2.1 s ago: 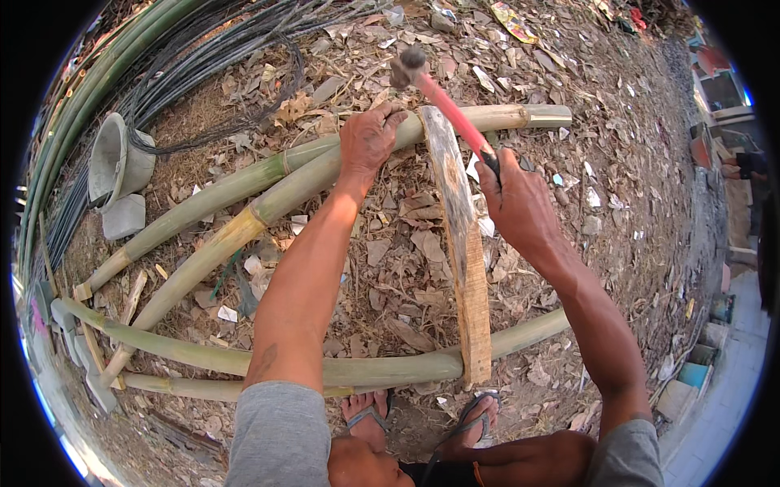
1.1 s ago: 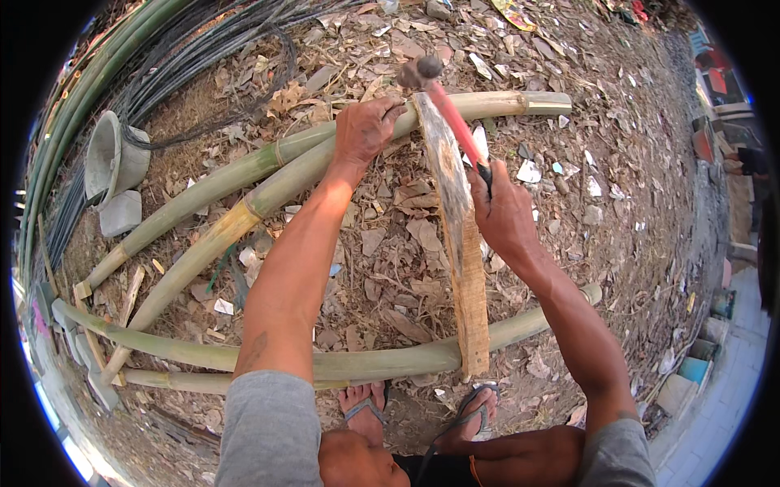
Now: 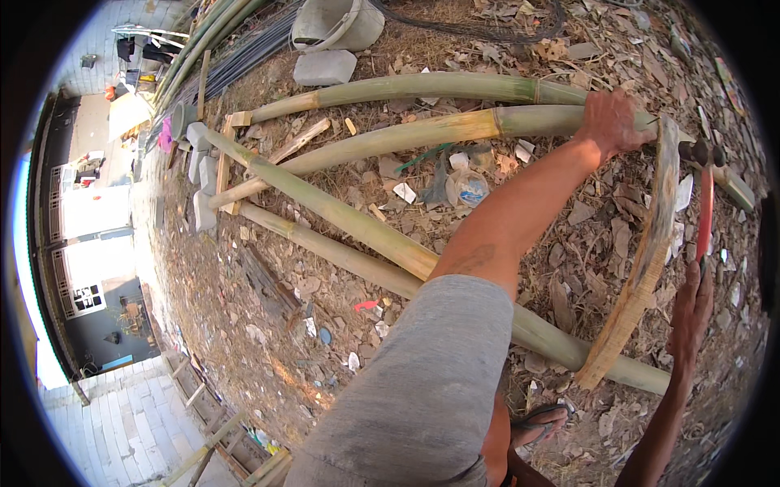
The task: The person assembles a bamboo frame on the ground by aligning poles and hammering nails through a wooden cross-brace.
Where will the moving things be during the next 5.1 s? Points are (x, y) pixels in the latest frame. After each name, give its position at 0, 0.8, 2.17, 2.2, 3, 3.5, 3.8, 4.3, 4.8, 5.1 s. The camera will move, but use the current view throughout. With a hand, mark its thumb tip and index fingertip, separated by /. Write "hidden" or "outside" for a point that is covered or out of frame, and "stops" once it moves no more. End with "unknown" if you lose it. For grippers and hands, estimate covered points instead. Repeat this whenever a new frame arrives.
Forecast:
red-handled hammer: (706, 207) (677, 143) (672, 136) (676, 136) (664, 133) (666, 148) (690, 304) (616, 399) (601, 374) (601, 367)
green bamboo pole with yellow band: (360, 226) (360, 226) (360, 226) (360, 226) (360, 226) (360, 226) (360, 226) (379, 292) (349, 275) (357, 270)
left hand: (645, 137)/(620, 113) (590, 133)/(590, 96) (596, 142)/(585, 105) (595, 141)/(584, 104) (593, 140)/(582, 106) (598, 146)/(587, 107) (594, 140)/(580, 93) (504, 353)/(518, 302) (523, 351)/(525, 317) (523, 349)/(524, 314)
right hand: (692, 262)/(689, 261) (666, 199)/(662, 211) (675, 181)/(678, 208) (678, 182)/(680, 209) (661, 188)/(661, 208) (676, 203)/(672, 225) (668, 359)/(668, 366) (593, 431)/(591, 431) (594, 408)/(591, 406) (593, 402)/(592, 399)

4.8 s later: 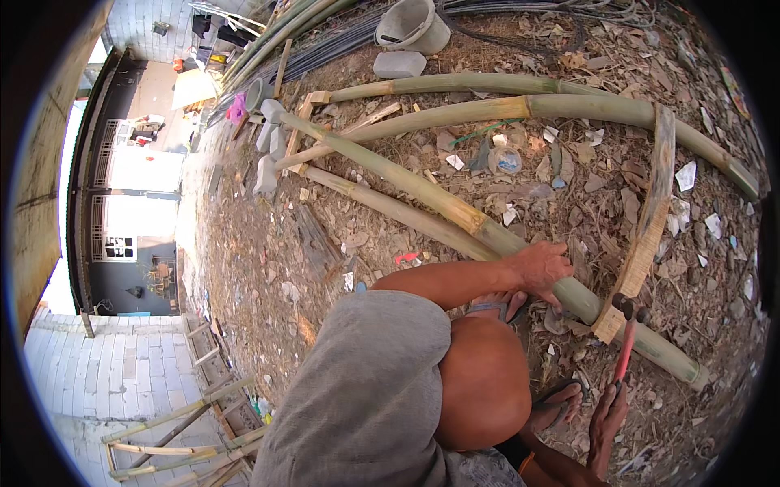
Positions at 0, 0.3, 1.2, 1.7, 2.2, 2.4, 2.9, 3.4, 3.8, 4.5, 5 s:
red-handled hammer: (625, 349) (626, 337) (564, 245) (582, 248) (596, 255) (587, 256) (588, 242) (596, 242) (648, 304) (630, 338) (628, 345)
green bamboo pole with yellow band: (420, 190) (427, 192) (418, 187) (436, 173) (438, 166) (439, 171) (446, 172) (446, 172) (446, 172) (450, 177) (453, 177)
bunch of metal nails: hidden hidden hidden hidden hidden hidden (442, 229) (516, 279) (561, 278) (589, 283) (590, 288)
left hand: (555, 309)/(560, 275) (555, 307)/(560, 272) (397, 191)/(398, 207) (427, 155)/(427, 163) (431, 150)/(431, 162) (429, 147)/(428, 165) (439, 213)/(443, 212) (523, 256)/(532, 261) (574, 259)/(577, 263) (598, 296)/(598, 287) (603, 303)/(601, 292)
right hand: (615, 384)/(611, 387) (616, 373)/(614, 375) (555, 299)/(577, 269) (569, 298)/(588, 278) (571, 302)/(591, 289) (571, 299)/(591, 289) (568, 293)/(591, 276) (580, 293)/(597, 287) (615, 349)/(625, 351) (597, 383)/(607, 380) (611, 392)/(617, 388)

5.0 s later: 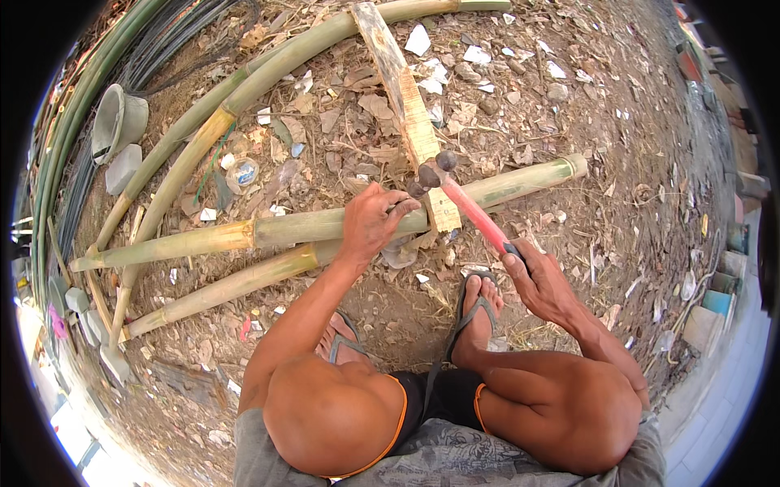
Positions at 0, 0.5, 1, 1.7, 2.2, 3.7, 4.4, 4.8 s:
red-handled hammer: (474, 213) (465, 204) (468, 217) (472, 197) (462, 187) (456, 200) (525, 138) (516, 150)
green bamboo pole with yellow band: (205, 239) (203, 244) (207, 240) (205, 247) (204, 248) (203, 256) (209, 264) (206, 264)
left hand: (417, 206)/(408, 200) (416, 212)/(407, 206) (419, 211)/(409, 205) (414, 204)/(404, 205) (414, 204)/(399, 206) (337, 251)/(311, 211) (342, 259)/(314, 221) (342, 261)/(311, 227)
right hand: (503, 260)/(506, 250) (504, 253)/(517, 248) (503, 251)/(515, 248) (504, 246)/(513, 242) (502, 232)/(518, 232) (493, 240)/(502, 238) (514, 230)/(524, 227) (507, 235)/(509, 229)

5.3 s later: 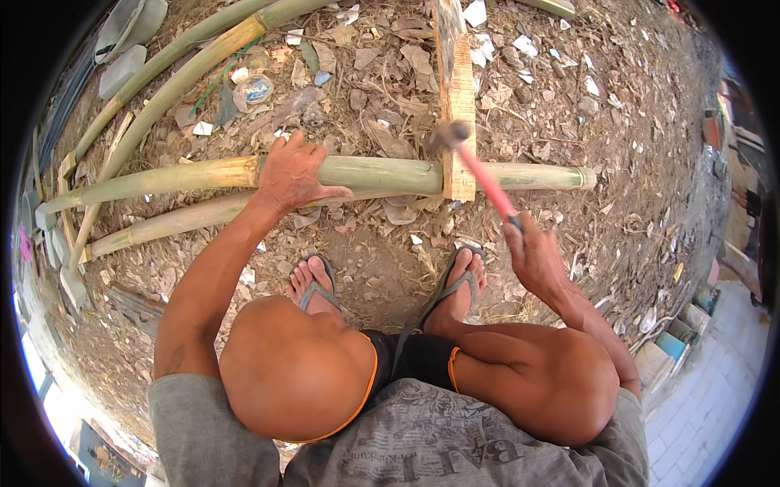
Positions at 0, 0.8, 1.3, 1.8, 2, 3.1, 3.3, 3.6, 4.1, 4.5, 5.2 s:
red-handled hammer: (485, 183) (468, 197) (469, 208) (449, 211) (441, 173) (699, 401) hidden hidden hidden hidden hidden
left hand: (345, 196)/(319, 156) (347, 197)/(317, 156) (350, 193)/(324, 146) (259, 257)/(258, 241) (267, 286)/(267, 269) outside outside unknown
right hand: (505, 222)/(513, 225) (489, 234)/(499, 238) (476, 249)/(483, 248) (467, 249)/(474, 245) (465, 212)/(476, 210) (680, 452)/(691, 456) unknown

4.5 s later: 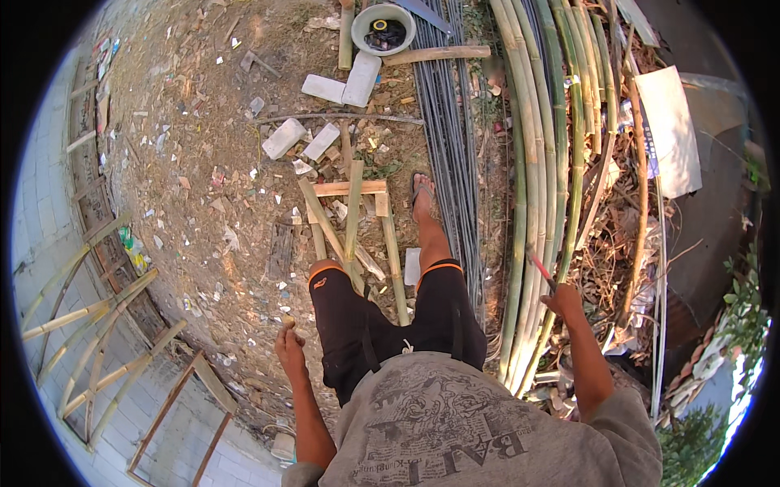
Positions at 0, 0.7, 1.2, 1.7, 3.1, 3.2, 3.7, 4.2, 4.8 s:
red-handled hammer: (542, 270) (530, 166) (435, 119) (404, 144) stops
green bamboo pole with yellow band: (351, 237) (351, 237) (351, 237) (358, 276) (369, 271) (368, 275) (377, 276) (376, 282) (381, 286)
left hand: (288, 331)/(294, 323) (454, 380)/(454, 374) (460, 327)/(460, 322) (354, 239)/(354, 238) (358, 233)/(358, 234) (357, 226)/(358, 227) stops
right hand: (540, 299)/(556, 300) (559, 172)/(579, 168) (458, 123)/(465, 110) (397, 137)/(394, 127) (378, 151)/(390, 153) (381, 153)/(394, 155) (385, 150)/(397, 156) (369, 150)/(376, 142) (376, 169)/(379, 163)

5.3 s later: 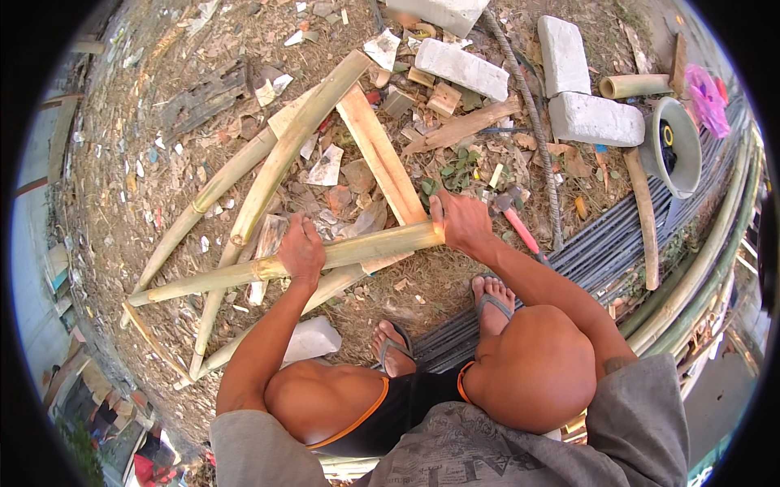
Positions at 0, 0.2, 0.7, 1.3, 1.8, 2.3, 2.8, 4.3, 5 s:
red-handled hammer: (520, 229) (520, 229) (520, 229) (525, 228) (534, 269) (502, 271) (494, 205) (477, 253) (481, 259)
green bamboo pole with yellow band: (241, 273) (234, 282) (244, 286) (234, 274) (264, 289) (257, 289) (251, 287) (248, 287) (242, 287)
left hand: (307, 220)/(305, 215) (305, 213)/(307, 204) (404, 194)/(402, 185) (426, 206)/(425, 194) (432, 226)/(431, 219) (427, 228)/(427, 223) (420, 211)/(414, 206) (418, 229)/(417, 224) (416, 229)/(418, 226)
right hand: (433, 200)/(444, 204) (429, 198)/(439, 203) (434, 190)/(443, 186) (538, 258)/(550, 245) (531, 309)/(533, 305) (510, 311)/(509, 304) (480, 242)/(500, 238) (489, 292)/(499, 276) (506, 290)/(513, 282)

